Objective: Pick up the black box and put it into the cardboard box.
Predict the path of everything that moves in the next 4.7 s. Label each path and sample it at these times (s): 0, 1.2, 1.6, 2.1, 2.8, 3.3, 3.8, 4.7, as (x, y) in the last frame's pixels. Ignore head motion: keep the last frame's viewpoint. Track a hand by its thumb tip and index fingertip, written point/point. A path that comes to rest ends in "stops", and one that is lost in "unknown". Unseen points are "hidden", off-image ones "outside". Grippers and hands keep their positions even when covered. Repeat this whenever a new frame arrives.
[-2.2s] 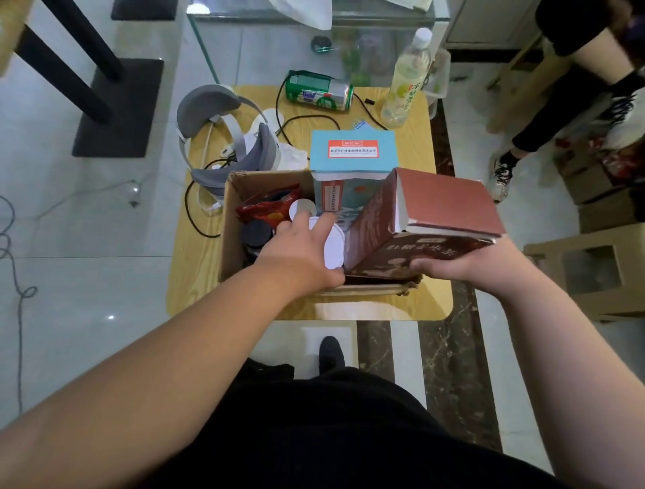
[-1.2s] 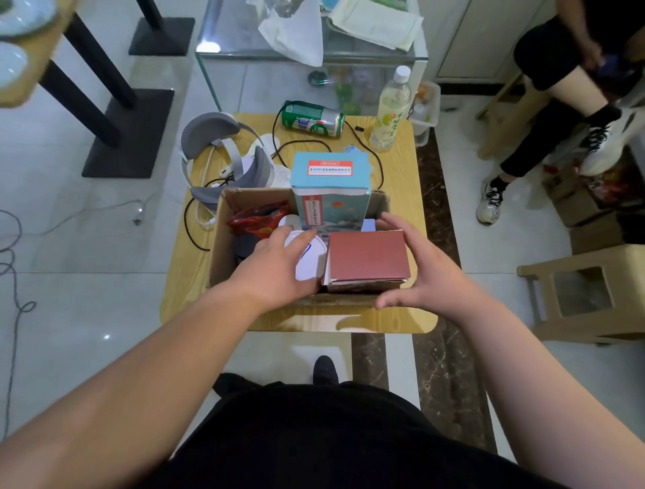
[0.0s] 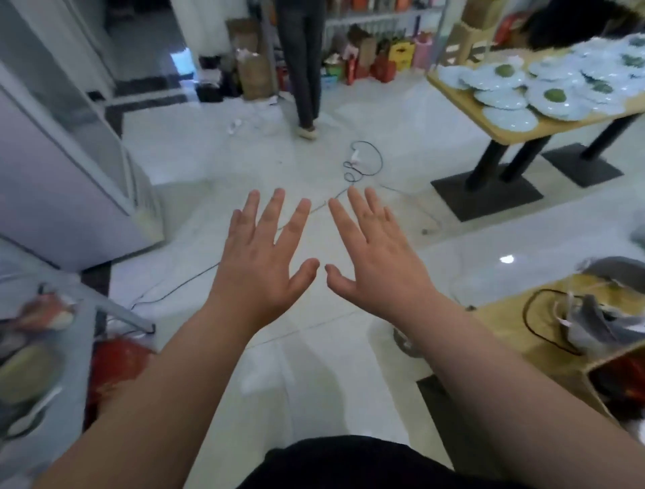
left hand: (311, 257)/(299, 205) outside unknown
right hand: (328, 265)/(339, 201) outside outside outside outside unknown

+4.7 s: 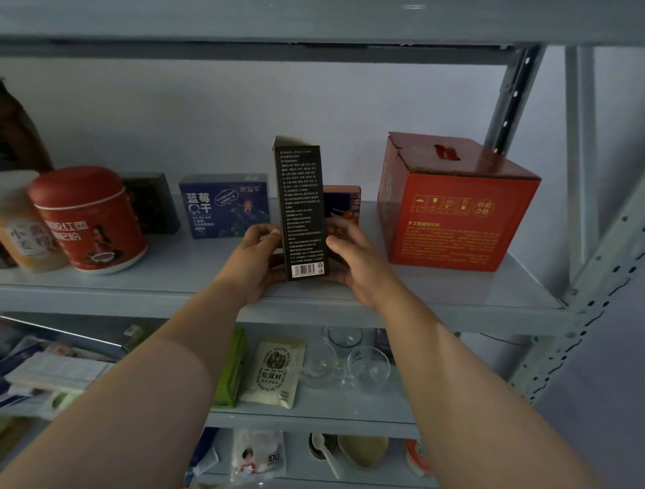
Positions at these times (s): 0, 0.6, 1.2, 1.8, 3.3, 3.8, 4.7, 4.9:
tall black tea box: (301, 210) (308, 214) (295, 211) (299, 212) (330, 243) (374, 455) hidden hidden
left hand: (282, 230)/(284, 233) (271, 220)/(291, 231) (272, 224)/(289, 226) (283, 217)/(284, 218) (312, 297)/(313, 242) (310, 487)/(364, 420) unknown
right hand: (325, 241)/(319, 223) (303, 259)/(320, 216) (323, 234)/(322, 210) (315, 240)/(318, 212) (363, 170)/(352, 186) (460, 411)/(467, 375) unknown

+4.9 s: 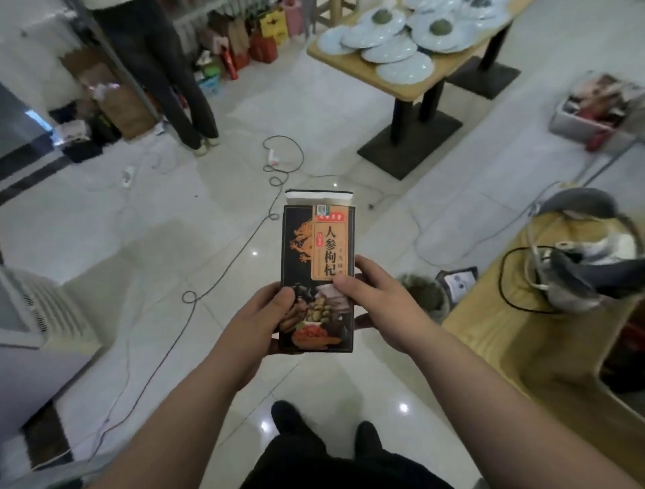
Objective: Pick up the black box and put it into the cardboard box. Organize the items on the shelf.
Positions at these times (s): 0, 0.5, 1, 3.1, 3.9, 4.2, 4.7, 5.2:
tall black tea box: (317, 274) (493, 281) outside outside outside outside outside outside
left hand: (288, 288)/(297, 287) (459, 271)/(467, 272) (626, 341)/outside (593, 319)/(632, 353) outside outside outside outside
right hand: (336, 276)/(335, 258) (499, 294)/(524, 284) outside outside outside outside outside outside

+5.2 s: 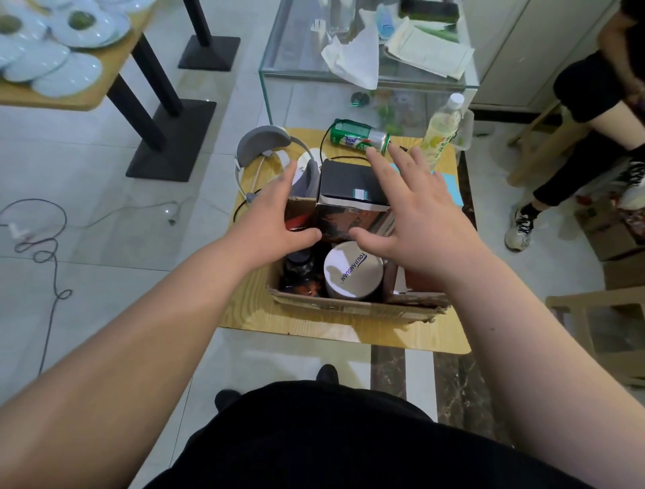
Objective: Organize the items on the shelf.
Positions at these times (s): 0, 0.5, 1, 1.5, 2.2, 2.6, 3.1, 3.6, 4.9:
left hand: (321, 231)/(294, 155) (119, 248)/(55, 165) outside unknown
right hand: (352, 228)/(373, 147) (164, 253)/(138, 164) outside unknown

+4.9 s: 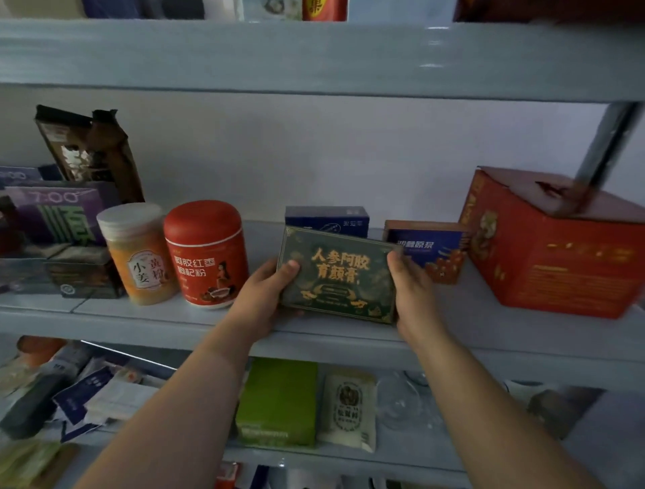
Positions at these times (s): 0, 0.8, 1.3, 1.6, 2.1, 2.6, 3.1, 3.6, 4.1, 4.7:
dark green box with gold lettering: (339, 275) (338, 286) (310, 279) (318, 268) (330, 268) (332, 265) (328, 267) (343, 280) (330, 245) (254, 150)
left hand: (296, 262)/(301, 265) (317, 294)/(310, 267) (284, 267)/(297, 276) (254, 251)/(289, 260) (264, 254)/(288, 262) (273, 268)/(287, 253) (285, 261)/(287, 256) (295, 271)/(302, 261) (251, 249)/(285, 236) (226, 223)/(194, 169)
right hand: (387, 245)/(374, 255) (339, 280)/(337, 265) (344, 267)/(347, 260) (374, 258)/(361, 258) (389, 254)/(376, 251) (408, 252)/(398, 243) (386, 257)/(372, 254) (353, 284)/(346, 251) (354, 247)/(343, 185) (297, 165)/(283, 119)

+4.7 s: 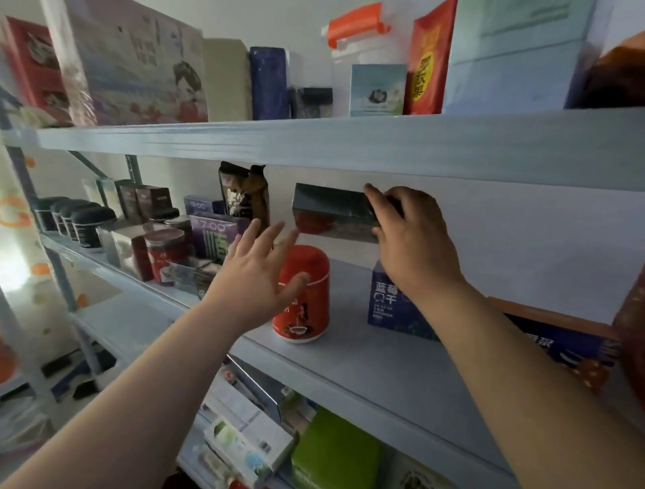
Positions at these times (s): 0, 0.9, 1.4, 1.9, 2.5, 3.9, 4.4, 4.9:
dark green box with gold lettering: (341, 213) (335, 269) stops
blue dried blueberry box: (401, 305) (401, 305) (401, 305) (413, 300) (444, 352) (460, 391) (476, 373) (453, 390)
left hand: (306, 272)/(294, 222) (324, 257)/(327, 213) (418, 297)/(423, 252) (425, 299)/(420, 274) (431, 297)/(417, 270) unknown
right hand: (385, 227)/(376, 185) (340, 259)/(345, 219) (427, 314)/(452, 272) (436, 339)/(431, 313) (471, 356)/(480, 327) (443, 437)/(498, 345) (478, 388)/(519, 355) (517, 355)/(487, 360)

